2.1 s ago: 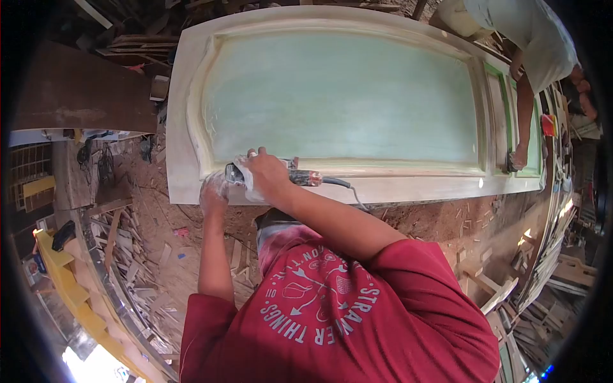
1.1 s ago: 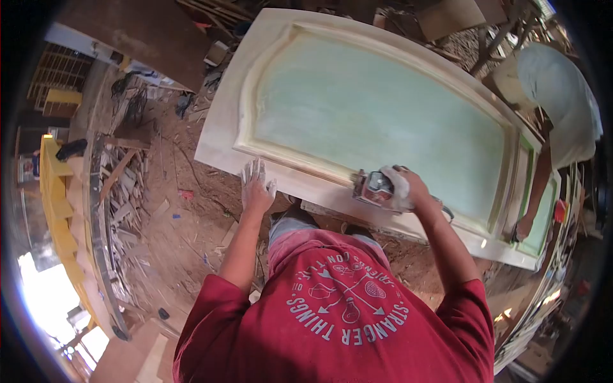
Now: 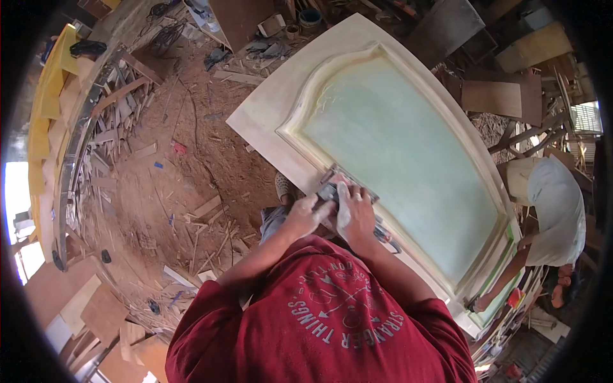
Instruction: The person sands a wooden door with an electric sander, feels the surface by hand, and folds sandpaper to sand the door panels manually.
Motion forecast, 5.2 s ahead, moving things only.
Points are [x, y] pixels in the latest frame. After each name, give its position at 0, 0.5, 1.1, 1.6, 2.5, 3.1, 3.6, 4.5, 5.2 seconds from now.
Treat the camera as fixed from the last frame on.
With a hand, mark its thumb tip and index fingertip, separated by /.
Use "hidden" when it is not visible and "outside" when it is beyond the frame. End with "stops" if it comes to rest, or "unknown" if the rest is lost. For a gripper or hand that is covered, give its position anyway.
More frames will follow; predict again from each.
electric sander: [347, 198] [326, 162] [402, 233] [435, 264] [414, 249] [456, 283] [462, 306] [456, 307] [448, 284]
left hand: [332, 206]/[328, 200] [286, 160]/[279, 151] [347, 207]/[350, 193] [362, 223]/[368, 212] [355, 217]/[364, 205] [391, 236]/[392, 228] [407, 252]/[408, 244] [386, 237]/[388, 229] [360, 210]/[361, 206]
right hand: [339, 206]/[343, 184] [321, 159]/[325, 148] [409, 233]/[413, 216] [435, 266]/[441, 250] [407, 254]/[420, 253] [455, 284]/[459, 288] [466, 305]/[465, 312] [463, 302]/[464, 300] [450, 285]/[460, 282]

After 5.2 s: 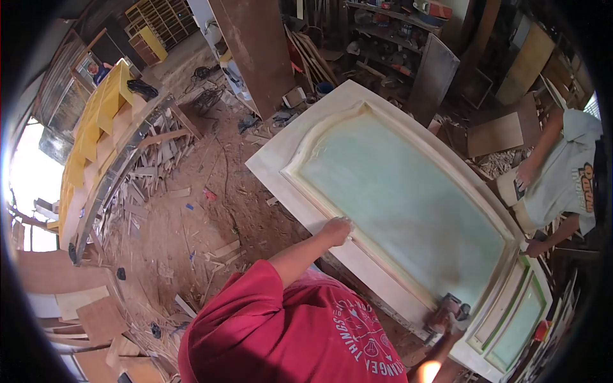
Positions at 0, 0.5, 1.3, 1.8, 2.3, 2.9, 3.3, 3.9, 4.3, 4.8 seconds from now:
electric sander: [448, 316] [383, 257] [281, 173] [322, 211] [401, 277] [459, 328] [473, 339] [454, 325] [423, 289] [366, 235]
left hand: [344, 235]/[346, 232] [327, 217]/[324, 208] [265, 184]/[266, 180] [296, 202]/[302, 189] [351, 238]/[354, 234] [398, 281]/[398, 275] [405, 289]/[405, 281] [390, 275]/[389, 266] [364, 251]/[362, 243] [325, 212]/[323, 205]
right hand: [450, 316]/[463, 313] [379, 263]/[396, 255] [271, 179]/[279, 161] [310, 212]/[315, 201] [386, 289]/[399, 275] [449, 339]/[467, 324] [469, 344]/[483, 338] [449, 328]/[466, 317] [416, 290]/[431, 277] [355, 231]/[370, 221]

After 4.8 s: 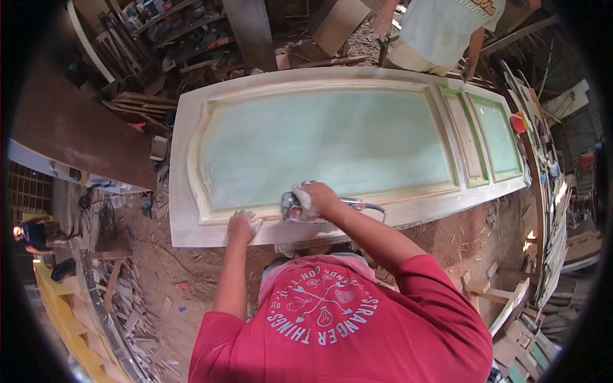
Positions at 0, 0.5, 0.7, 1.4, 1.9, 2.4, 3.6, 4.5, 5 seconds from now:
electric sander: [306, 207] [276, 210] [299, 206] [415, 193] [427, 171] [416, 155] [403, 166] stops
left hand: [261, 220]/[253, 216] [251, 194]/[253, 193] [283, 187]/[283, 191] [404, 168]/[399, 173] [357, 210]/[352, 202] [329, 215]/[323, 209] [269, 223]/[262, 216] [259, 224]/[251, 213] [261, 211]/[260, 212]
right hand: [296, 214]/[298, 194] [263, 219]/[259, 202] [292, 220]/[295, 198] [421, 197]/[413, 190] [428, 183]/[433, 179] [419, 162]/[426, 159] [403, 171]/[412, 170] [399, 168]/[402, 168] [401, 173]/[407, 174]

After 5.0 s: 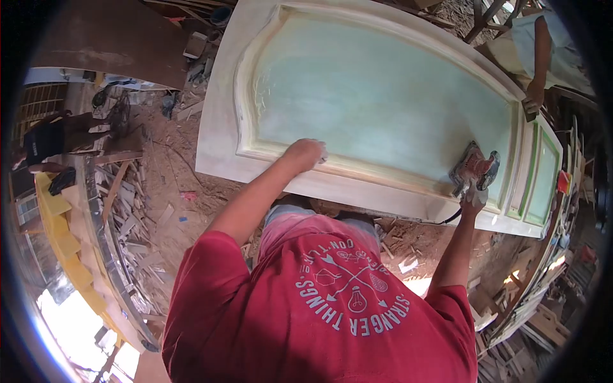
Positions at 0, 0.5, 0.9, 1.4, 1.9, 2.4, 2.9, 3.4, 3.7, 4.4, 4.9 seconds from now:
electric sander: [475, 170] [476, 176] [477, 180] [480, 184] [483, 189] [483, 186] [484, 187] [482, 185] [484, 185] [500, 195] [509, 222]
left hand: [321, 159]/[319, 159] [323, 158]/[323, 160] [322, 161]/[323, 161] [324, 160]/[324, 160] [326, 160]/[327, 158] [314, 152]/[310, 146] [310, 151]/[304, 142] [316, 154]/[311, 143] [321, 156]/[316, 147] [417, 198]/[416, 184] [417, 195]/[422, 172]
right hand: [470, 178]/[474, 181] [465, 179]/[475, 185] [467, 183]/[473, 189] [470, 185]/[471, 192] [473, 192]/[474, 196] [473, 192]/[474, 194] [473, 192]/[475, 195] [472, 189]/[474, 194] [474, 190]/[475, 195] [496, 214]/[494, 206] [503, 231]/[506, 230]

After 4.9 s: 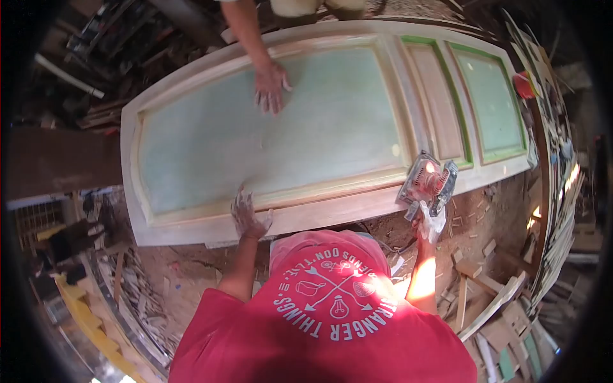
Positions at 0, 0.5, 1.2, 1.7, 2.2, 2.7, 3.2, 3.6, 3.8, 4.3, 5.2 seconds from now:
left hand: [269, 212]/[251, 191] [270, 211]/[248, 188] [269, 212]/[246, 191] [267, 213]/[245, 191] [268, 213]/[246, 191] [263, 182]/[240, 164] [340, 175]/[336, 143] [254, 147]/[229, 134] [274, 168]/[248, 149] [268, 147]/[243, 131] [273, 177]/[245, 163]

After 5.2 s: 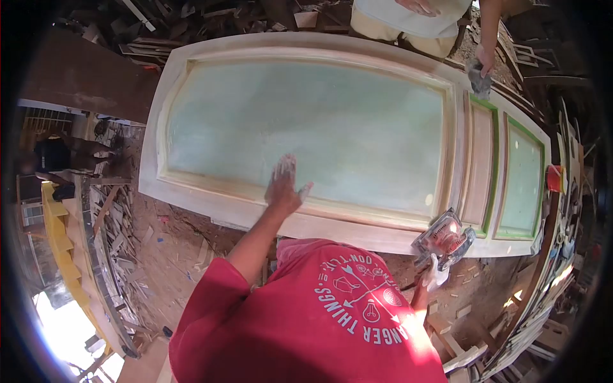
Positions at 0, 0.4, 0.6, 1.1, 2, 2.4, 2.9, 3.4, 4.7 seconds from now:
left hand: [310, 182]/[287, 157] [325, 197]/[301, 171] [341, 230]/[341, 208] [268, 209]/[265, 195] [299, 198]/[293, 155] [304, 202]/[302, 155] [312, 203]/[307, 156] [325, 204]/[327, 159] [275, 193]/[257, 155]

